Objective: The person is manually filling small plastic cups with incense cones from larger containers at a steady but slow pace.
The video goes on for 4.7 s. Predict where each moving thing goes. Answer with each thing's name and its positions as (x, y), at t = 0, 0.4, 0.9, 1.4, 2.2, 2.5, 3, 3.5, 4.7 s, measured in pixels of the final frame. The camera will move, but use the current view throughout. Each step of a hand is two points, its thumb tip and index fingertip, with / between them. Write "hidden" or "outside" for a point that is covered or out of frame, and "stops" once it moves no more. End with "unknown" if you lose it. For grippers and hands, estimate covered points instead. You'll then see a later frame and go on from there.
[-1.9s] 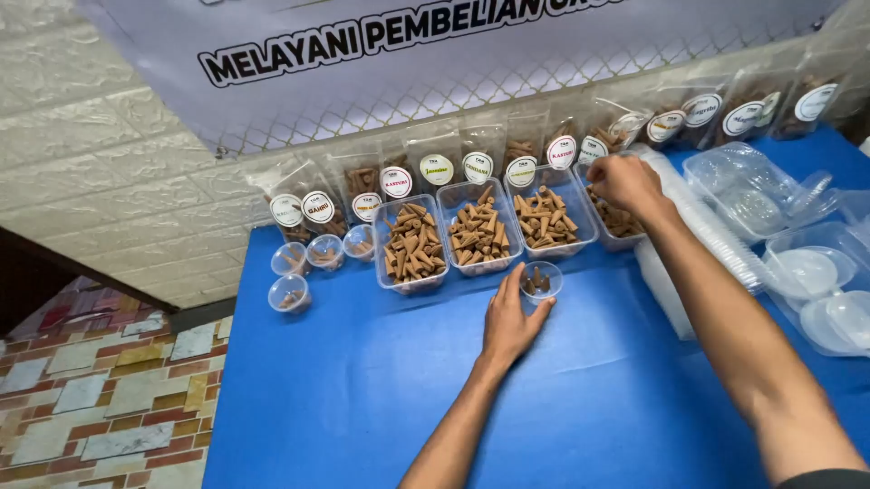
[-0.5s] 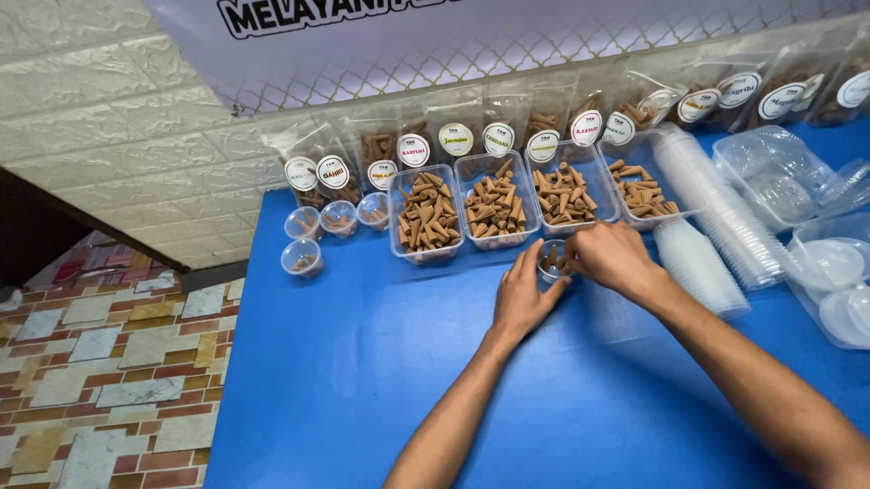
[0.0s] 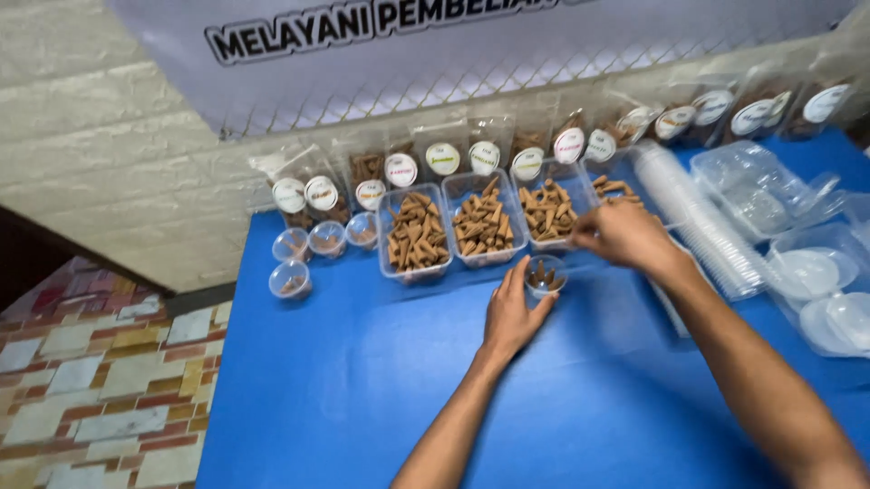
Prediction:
small clear plastic cup: (545, 276) (546, 274) (544, 273) (539, 276) (548, 276) (548, 276) (562, 291) (749, 392) (798, 365)
brown incense cone: hidden hidden (608, 128) (540, 277) hidden hidden hidden hidden hidden
left hand: (554, 298)/(527, 256) (555, 297)/(527, 255) (556, 295)/(527, 253) (554, 296)/(529, 254) (550, 301)/(531, 253) (548, 301)/(531, 253) (559, 316)/(547, 268) (748, 421)/(733, 359) (789, 392)/(778, 324)
right hand: (573, 240)/(574, 239) (599, 187)/(597, 183) (606, 166)/(606, 147) (550, 282)/(549, 280) (551, 298)/(564, 250) (549, 296)/(568, 254) (560, 311)/(580, 266) (755, 423)/(784, 379) (814, 306)/(818, 270)

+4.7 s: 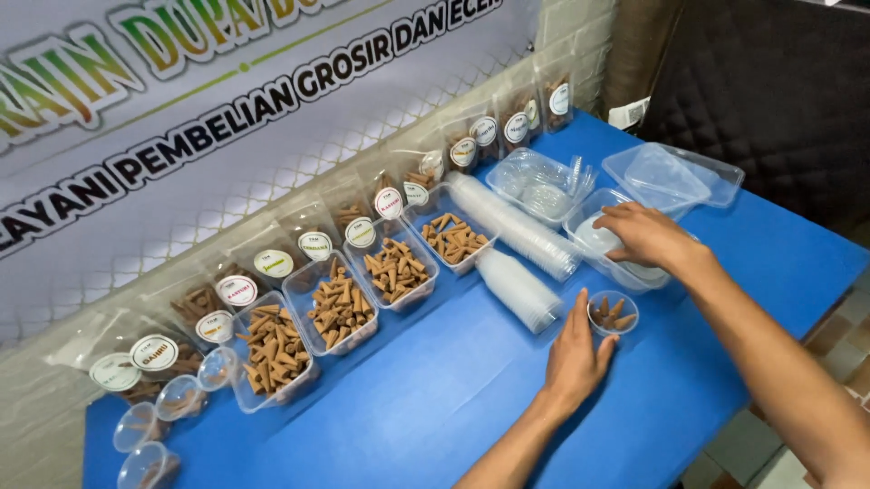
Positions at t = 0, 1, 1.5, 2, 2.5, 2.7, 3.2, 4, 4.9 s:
small clear plastic cup: (612, 314) (602, 344) (428, 370) (389, 363) stops
round clear plastic lid: hidden (582, 302) (398, 368) (380, 357) (391, 390) stops
left hand: (616, 339)/(584, 288) (606, 372)/(584, 323) (432, 395)/(411, 360) (395, 389)/(363, 354) (370, 400)/(375, 395) (371, 391)/(382, 395) (374, 388)/(391, 398) (370, 385)/(387, 403) (369, 389)/(381, 407)
right hand: (609, 256)/(599, 227) (598, 334)/(589, 307) (416, 390)/(404, 357) (394, 376)/(386, 345) (408, 387)/(395, 385) (412, 375)/(401, 374) (415, 358)/(410, 377) (409, 371)/(403, 370) (409, 365)/(405, 378)

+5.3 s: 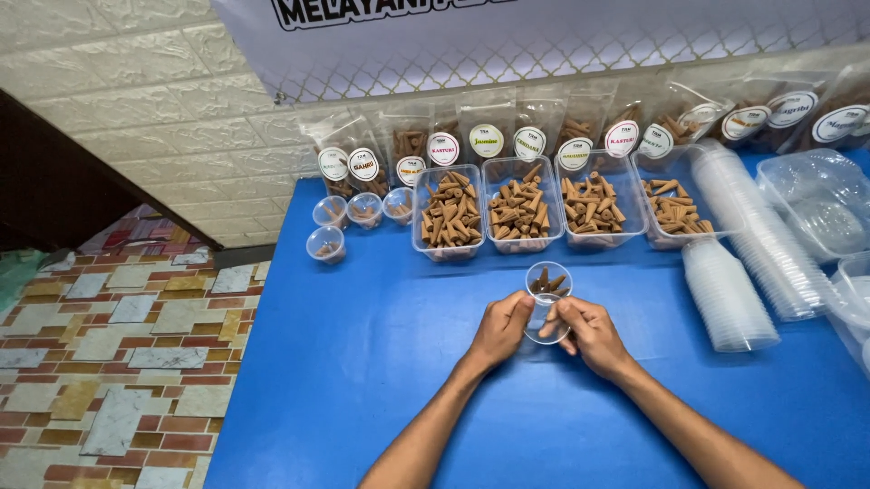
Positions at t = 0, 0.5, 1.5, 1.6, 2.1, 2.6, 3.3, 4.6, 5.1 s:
round clear plastic lid: (546, 319) (543, 316) (552, 322) (550, 321) (546, 310) (547, 323) (579, 265) (542, 290) (544, 287)
left hand: (531, 296)/(525, 321) (524, 293)/(524, 318) (545, 300)/(538, 326) (542, 299)/(538, 327) (533, 294)/(529, 318) (543, 298)/(531, 327) (558, 316)/(526, 258) (551, 315)/(536, 271) (551, 314)/(533, 273)
right hand: (560, 300)/(548, 317) (548, 313)/(539, 313) (567, 298)/(550, 310) (563, 297)/(549, 313) (561, 302)/(550, 302) (561, 302)/(547, 317) (600, 272)/(596, 265) (557, 303)/(544, 292) (558, 309)/(542, 296)

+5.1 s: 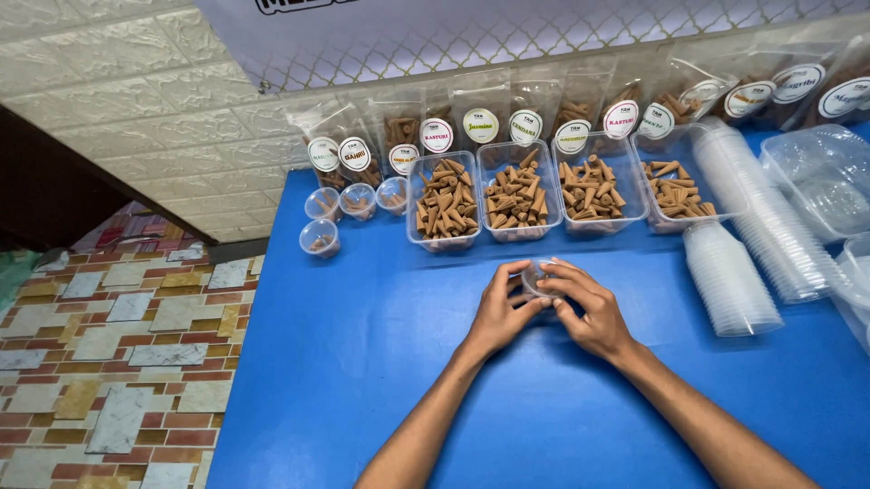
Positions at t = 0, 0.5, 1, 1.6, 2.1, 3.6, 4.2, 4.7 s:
small clear plastic cup: (540, 283) (542, 281) (542, 280) (543, 282) (547, 288) (519, 288) (378, 251) (360, 235)
round clear plastic lid: (541, 276) (542, 275) (542, 275) (543, 278) (548, 282) (519, 285) (377, 247) (359, 231)
left hand: (548, 303)/(529, 262) (534, 286)/(529, 257) (532, 286)/(525, 254) (527, 284)/(531, 253) (531, 288)/(539, 257) (503, 279)/(506, 259) (369, 268)/(346, 251) (366, 266)/(348, 242)
right hand: (556, 298)/(539, 285) (553, 298)/(538, 283) (553, 296)/(552, 250) (562, 284)/(553, 258) (566, 268)/(553, 262) (518, 313)/(528, 271) (380, 271)/(384, 240) (367, 257)/(373, 226)

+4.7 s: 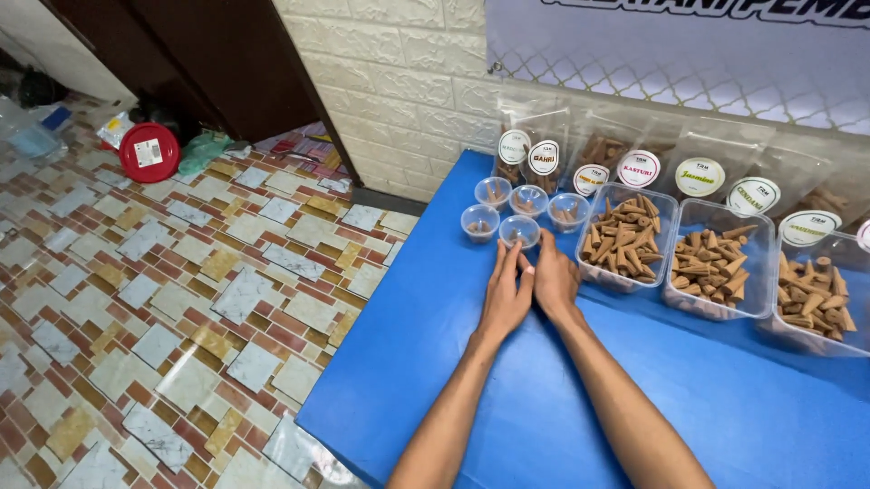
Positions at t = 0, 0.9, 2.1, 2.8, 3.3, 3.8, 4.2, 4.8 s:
small clear plastic cup: hidden hidden hidden outside outside (796, 373) (761, 360) (770, 359)
left hand: (529, 269)/(520, 239) (534, 270)/(515, 240) (739, 426)/(755, 404) outside outside (792, 405)/(786, 345) (766, 393)/(745, 340) (765, 391)/(748, 341)
right hand: (523, 259)/(539, 232) (526, 260)/(569, 229) (732, 442)/(735, 411) outside outside (820, 391)/(829, 362) (778, 381)/(792, 356) outside

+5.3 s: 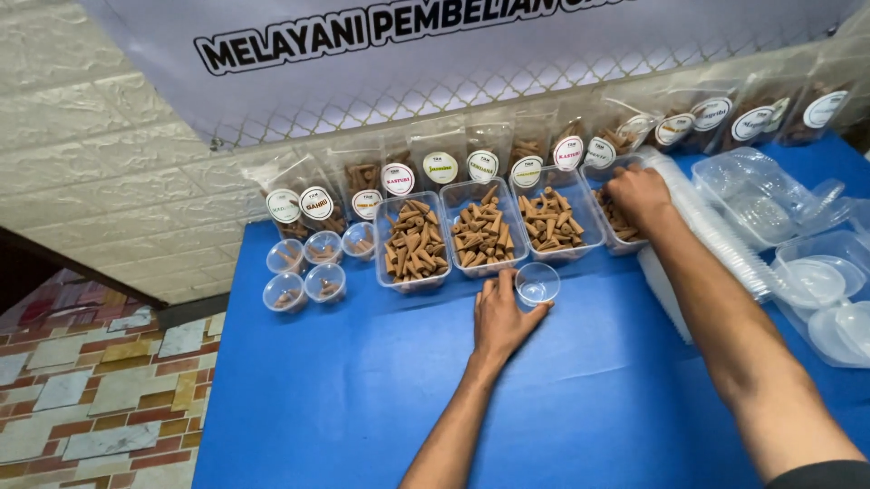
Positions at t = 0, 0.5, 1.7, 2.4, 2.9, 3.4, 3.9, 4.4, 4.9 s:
brown incense cone: hidden (593, 178) hidden (522, 280) stops
brown incense cone: hidden hidden hidden hidden hidden (610, 137) (572, 211) (535, 281) (536, 283)
right hand: (615, 193)/(616, 191) (593, 187)/(592, 176) (530, 281)/(530, 272) (590, 200)/(591, 195) (610, 205)/(610, 193) (607, 164)/(609, 162) (539, 284)/(540, 283) (542, 279)/(537, 271) (540, 278)/(541, 267)

